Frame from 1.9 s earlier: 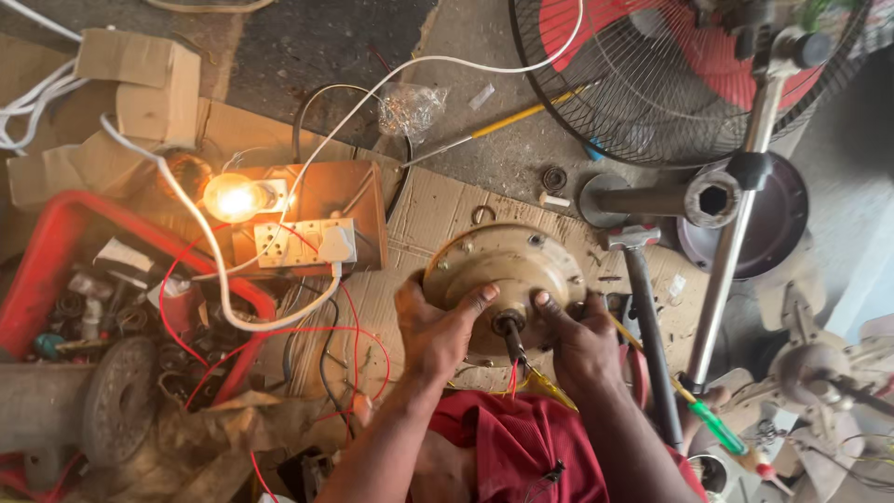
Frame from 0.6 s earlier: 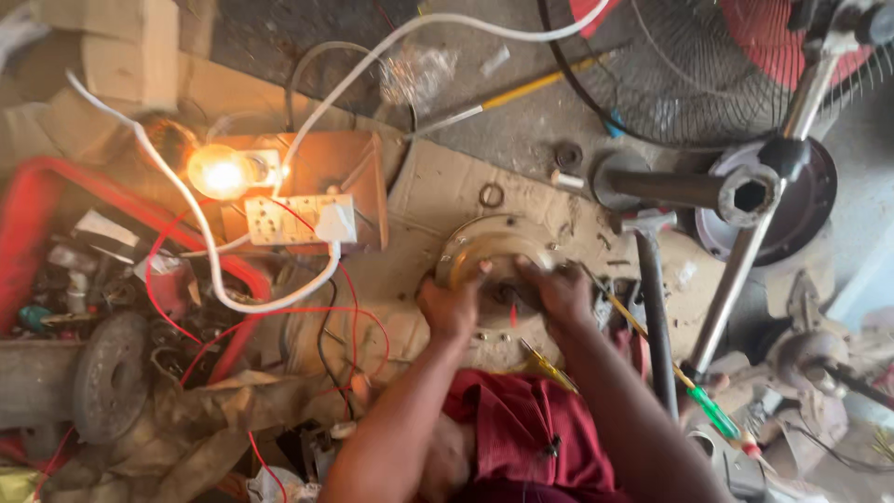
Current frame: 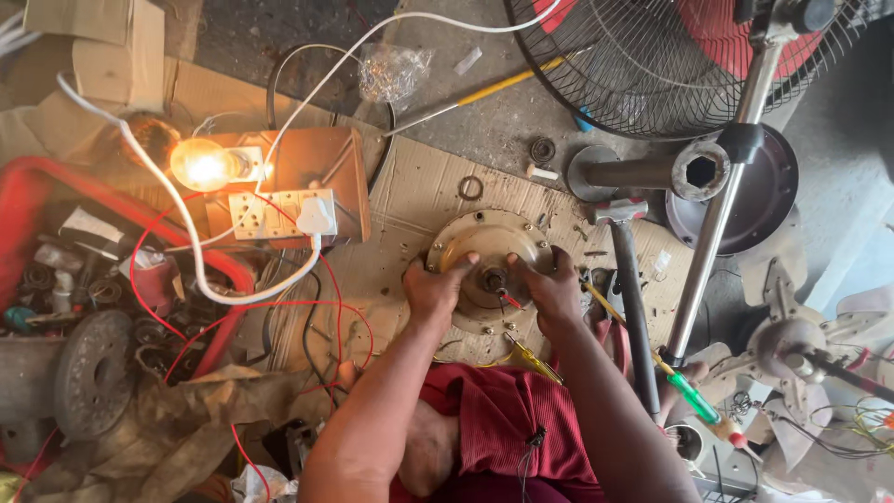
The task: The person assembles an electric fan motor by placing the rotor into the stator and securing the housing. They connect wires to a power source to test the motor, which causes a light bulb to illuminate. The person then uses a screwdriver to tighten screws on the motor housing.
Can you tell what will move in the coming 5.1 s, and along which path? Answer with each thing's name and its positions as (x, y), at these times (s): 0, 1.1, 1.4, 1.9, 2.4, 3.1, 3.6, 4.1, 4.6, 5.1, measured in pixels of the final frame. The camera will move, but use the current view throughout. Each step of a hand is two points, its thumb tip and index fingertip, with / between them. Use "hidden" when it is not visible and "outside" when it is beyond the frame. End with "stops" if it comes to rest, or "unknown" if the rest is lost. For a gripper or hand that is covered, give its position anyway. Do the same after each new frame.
beige round fan motor housing: (489, 268) (488, 307) (503, 332) (507, 346) (538, 425) (493, 382) (456, 368) stops
dirty brown rag: (189, 430) (189, 430) (189, 430) (189, 430) (189, 430) (189, 430) (189, 430) (120, 490) outside outside
left hand: (470, 250)/(451, 242) (474, 262)/(456, 264) (488, 274)/(435, 278) (489, 292)/(436, 285) (503, 337)/(469, 315) (453, 332)/(447, 313) (455, 294)/(470, 288) (203, 421)/(156, 402) outside outside
right hand: (519, 260)/(549, 248) (502, 266)/(489, 287) (515, 277)/(505, 286) (535, 269)/(533, 266) (621, 332)/(604, 311) (781, 467)/(666, 386) (721, 453)/(632, 347) (709, 431)/(610, 322) (607, 449)/(511, 383) outside/(461, 498)

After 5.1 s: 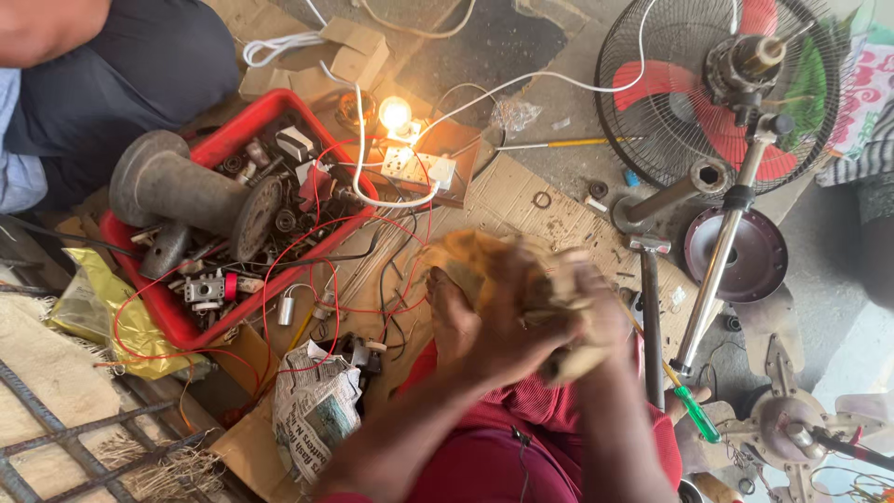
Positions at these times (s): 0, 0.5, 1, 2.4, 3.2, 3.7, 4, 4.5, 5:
dirty brown rag: (538, 300) (541, 315) (671, 282) (526, 260) (591, 168) stops
small yellow tester screwdriver: (546, 347) (546, 347) (546, 347) (546, 347) (546, 347) (561, 337) (587, 310) (569, 295) (552, 281)
left hand: (555, 287)/(544, 252) (523, 238)/(543, 248) (620, 314)/(594, 264) (526, 302)/(477, 251) (532, 299)/(475, 249) (530, 301)/(475, 250) (525, 305)/(484, 240) (517, 308)/(497, 234) (527, 305)/(497, 231)
right hand: (542, 283)/(523, 277) (592, 359)/(587, 313) (652, 305)/(650, 294) (540, 253)/(540, 259) (625, 252)/(625, 248) (570, 354)/(564, 349) (597, 322)/(594, 305) (571, 304)/(568, 294) (556, 290)/(550, 279)

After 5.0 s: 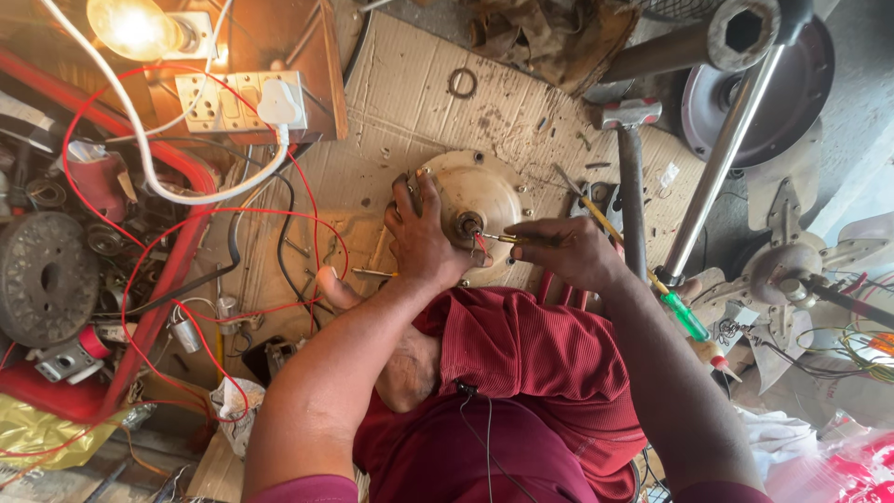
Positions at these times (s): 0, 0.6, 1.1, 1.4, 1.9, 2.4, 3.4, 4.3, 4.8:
beige round fan motor housing: (471, 210) (471, 213) (471, 206) (474, 211) (483, 215) (479, 211) (502, 199) (476, 203) (463, 199)
small yellow tester screwdriver: (511, 239) (490, 241) (481, 238) (527, 210) (504, 250) (516, 275) (542, 267) stops
red-bladed pedestal fan with chrome pole: (789, 21) (789, 21) (789, 21) (789, 21) (789, 21) (789, 21) (789, 21) (789, 21) outside
left hand: (487, 267)/(422, 175) (489, 267)/(424, 175) (486, 252)/(406, 189) (493, 263)/(416, 185) (494, 260)/(417, 182) (495, 259)/(422, 186) (191, 329)/(169, 313) (517, 242)/(505, 208) (502, 263)/(477, 195)
right hand: (518, 257)/(510, 232) (506, 251)/(498, 234) (481, 262)/(475, 242) (518, 220)/(520, 183) (534, 261)/(544, 256) (554, 315)/(551, 288) (545, 279)/(562, 274) (706, 343)/(702, 331) (686, 257)/(726, 236)

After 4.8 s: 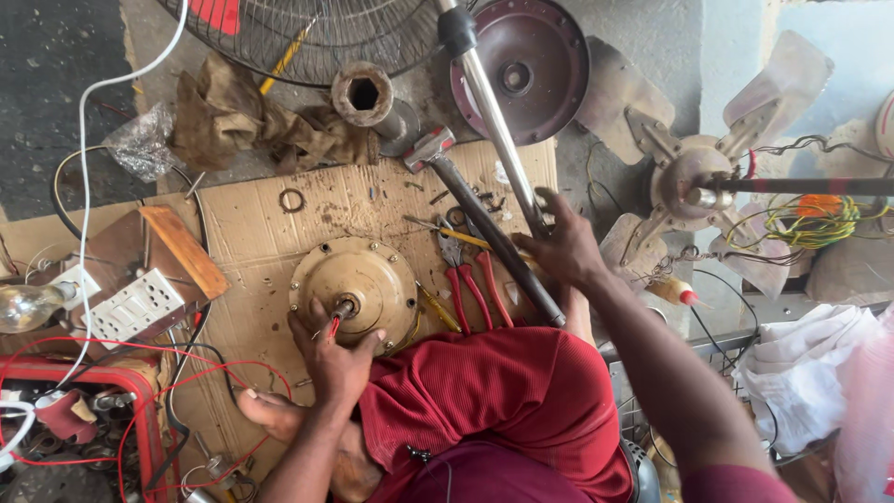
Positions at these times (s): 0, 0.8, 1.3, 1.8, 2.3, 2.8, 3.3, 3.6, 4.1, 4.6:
red-bladed pedestal fan with chrome pole: (455, 28) outside outside stops
left hand: (383, 335)/(324, 300) (381, 331)/(310, 295) (381, 335)/(308, 299) (379, 336)/(307, 302) (348, 342)/(303, 319) (402, 367)/(411, 362) (404, 366)/(409, 364) (407, 372)/(413, 363) (409, 368)/(417, 354) (420, 351)/(425, 341)
right hand: (521, 235)/(545, 194) (627, 132)/(648, 106) (502, 212)/(498, 200) (493, 204)/(495, 192) (502, 199)/(503, 196) (424, 368)/(416, 360) (437, 374)/(428, 363) (436, 378)/(428, 368) (437, 370)/(423, 357) (434, 361)/(423, 348)

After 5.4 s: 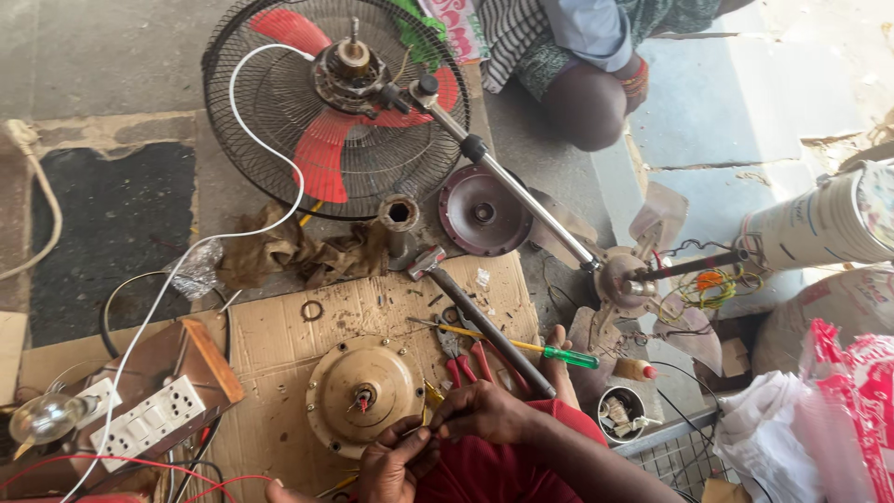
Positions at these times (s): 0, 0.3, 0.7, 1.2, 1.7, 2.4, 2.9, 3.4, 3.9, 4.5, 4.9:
beige round fan motor housing: (365, 397) (365, 397) (365, 397) (365, 397) (366, 420) (369, 419) (369, 416) (333, 424) (333, 424) (362, 416) (361, 417)
small yellow tester screwdriver: (433, 395) (433, 395) (433, 395) (436, 398) (439, 400) (425, 411) (423, 415) (430, 390) (437, 376) (419, 399) (413, 402)
tiny dark metal clip: (430, 430) (447, 443) (446, 444) hidden hidden (340, 433) (343, 432) hidden hidden hidden hidden
left hand: (421, 433)/(420, 424) (436, 446)/(437, 435) (430, 459)/(433, 448) (313, 429)/(321, 426) (332, 430)/(333, 435) (349, 425)/(340, 435) (351, 423)/(343, 436) (383, 469)/(389, 464) (375, 434)/(376, 429) (330, 446)/(312, 458) (331, 444)/(318, 450)
right hand: (444, 433)/(434, 428) (452, 442)/(442, 437) (453, 439)/(448, 424) (457, 404)/(462, 381) (442, 402)/(435, 389) (440, 414)/(443, 423) (439, 432)/(437, 426) (441, 414)/(428, 393) (429, 415)/(420, 405) (422, 408)/(426, 404) (420, 404)/(421, 404)

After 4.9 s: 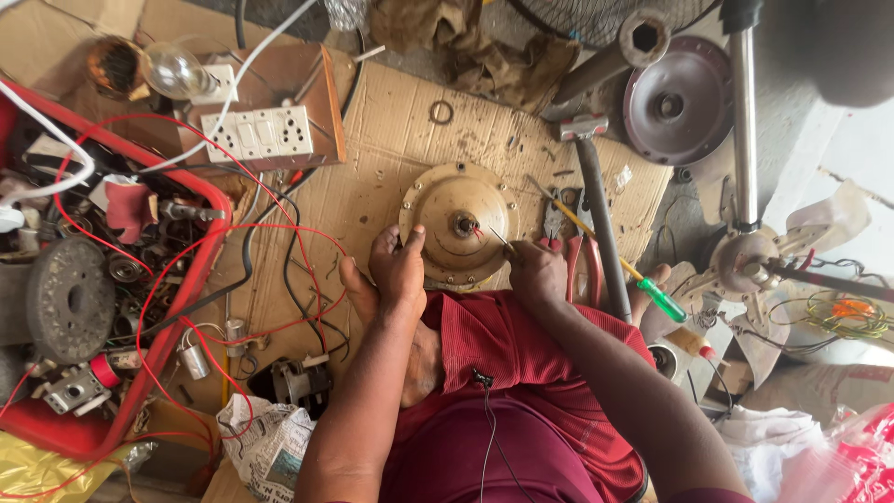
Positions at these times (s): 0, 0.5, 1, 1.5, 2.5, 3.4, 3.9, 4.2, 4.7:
beige round fan motor housing: (458, 224) (470, 222) (468, 226) (470, 235) (475, 232) (473, 215) (487, 216) stops
small yellow tester screwdriver: (504, 243) (514, 241) (513, 248) (516, 254) (510, 248) (638, 206) (637, 187) (637, 181) (669, 179)
left hand: (417, 228)/(397, 225) (427, 219)/(409, 211) (426, 225)/(411, 217) (428, 230)/(412, 220) (463, 254)/(420, 206) (469, 260)/(433, 195) (482, 265)/(454, 177) (485, 264)/(456, 179) (479, 263)/(429, 184)
right hand: (509, 249)/(508, 249) (515, 249)/(524, 253) (515, 258)/(521, 257) (516, 262)/(524, 259) (515, 257)/(517, 256) (623, 206)/(620, 204) (627, 201)/(628, 195) (634, 188)/(632, 181) (645, 187)/(645, 180)

